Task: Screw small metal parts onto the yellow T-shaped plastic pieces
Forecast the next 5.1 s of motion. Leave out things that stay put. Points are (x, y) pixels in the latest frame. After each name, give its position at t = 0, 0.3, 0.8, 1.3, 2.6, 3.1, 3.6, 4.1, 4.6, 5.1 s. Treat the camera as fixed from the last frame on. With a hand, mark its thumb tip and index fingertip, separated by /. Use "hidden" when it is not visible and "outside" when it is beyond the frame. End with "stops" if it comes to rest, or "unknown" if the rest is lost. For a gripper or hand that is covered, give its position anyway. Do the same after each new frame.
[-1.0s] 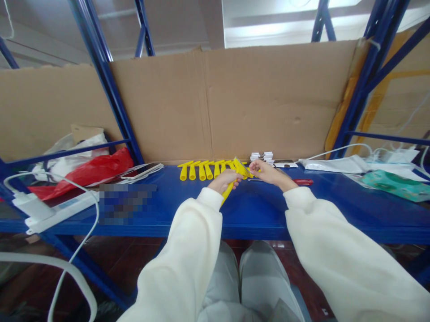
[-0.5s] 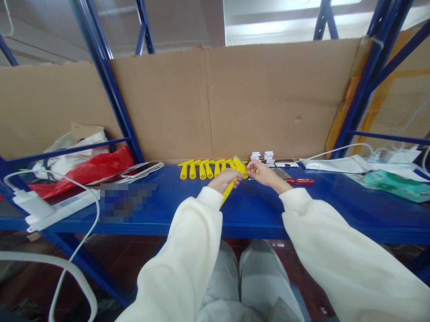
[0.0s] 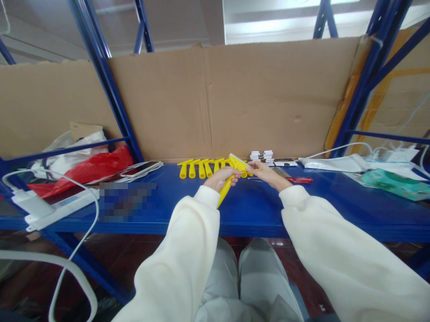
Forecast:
yellow T-shaped plastic handle: (228, 183) (228, 183) (226, 183) (223, 185) stops
red-handled screwdriver: (290, 180) (290, 180) (290, 180) (289, 179) (276, 175) (275, 175) (274, 175) (272, 177) stops
left hand: (243, 174)/(239, 170) (243, 174)/(240, 170) (238, 176)/(236, 172) (234, 176)/(232, 172) (230, 177)/(228, 173) stops
right hand: (243, 168)/(246, 168) (243, 168)/(248, 169) (264, 173)/(266, 174) (286, 183)/(291, 182) (274, 178)/(274, 178) (274, 178)/(275, 178) (273, 178)/(274, 178) (270, 179)/(271, 181) (269, 179)/(273, 180) (269, 181)/(273, 178)

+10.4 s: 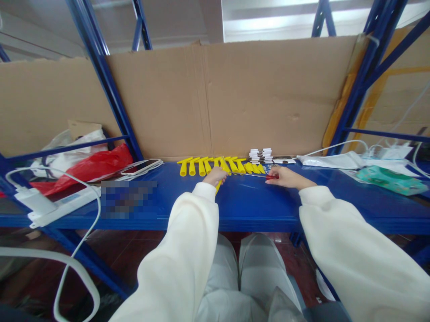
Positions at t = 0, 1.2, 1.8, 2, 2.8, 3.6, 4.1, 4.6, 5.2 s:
yellow T-shaped plastic handle: (219, 183) (219, 183) (219, 183) (220, 178) (228, 178) stops
left hand: (227, 177)/(228, 174) (227, 177)/(228, 175) (227, 175)/(229, 174) (226, 168)/(227, 164) (238, 176)/(245, 168) (237, 176)/(244, 169) (235, 177)/(243, 171) stops
right hand: (263, 181)/(270, 180) (263, 181)/(269, 180) (264, 181)/(270, 182) (265, 180)/(270, 181) (270, 173)/(270, 178) (267, 174)/(266, 176) (262, 174)/(263, 174) (246, 172)/(245, 174) (247, 172)/(248, 174)

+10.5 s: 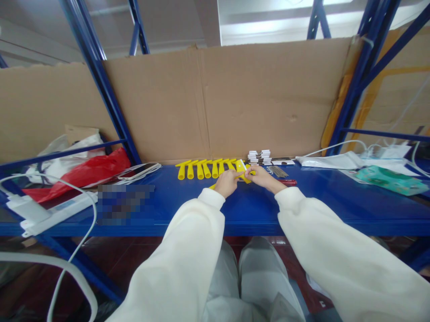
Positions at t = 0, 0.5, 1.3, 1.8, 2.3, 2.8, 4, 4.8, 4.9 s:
left hand: (237, 179)/(244, 173) (237, 177)/(243, 171) (237, 169)/(238, 153) (243, 173)/(238, 161) (245, 178)/(240, 165) (244, 176)/(242, 165) (246, 176)/(248, 166) (248, 177)/(250, 164) (248, 177)/(250, 164)
right hand: (245, 176)/(246, 177) (245, 178)/(246, 175) (272, 160)/(268, 161) (273, 173)/(270, 174) (274, 172)/(271, 174) (269, 174)/(273, 174) (246, 163)/(250, 168) (248, 165)/(250, 166) (249, 166)/(251, 168)

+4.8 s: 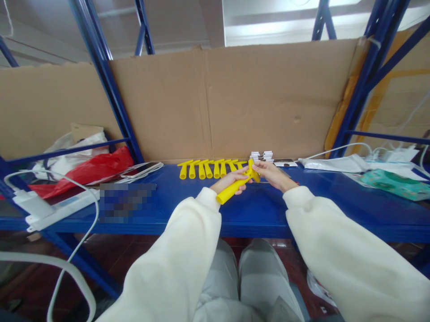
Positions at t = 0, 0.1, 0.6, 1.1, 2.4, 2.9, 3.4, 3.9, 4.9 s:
yellow T-shaped plastic handle: (234, 187) (236, 186) (236, 186) (234, 185) (221, 186) stops
red-handled screwdriver: (277, 183) (277, 183) (277, 183) (277, 183) (274, 182) (272, 177) (271, 176) stops
left hand: (250, 177)/(252, 165) (250, 178)/(253, 165) (250, 176)/(252, 162) (245, 172)/(244, 159) (227, 175)/(223, 165) stops
right hand: (250, 166)/(252, 167) (251, 166)/(253, 168) (251, 163)/(249, 170) (250, 161)/(255, 166) (269, 185)/(273, 185) (267, 180)/(271, 180) (266, 179)/(271, 180) (267, 179)/(271, 180) (271, 176)/(269, 173)

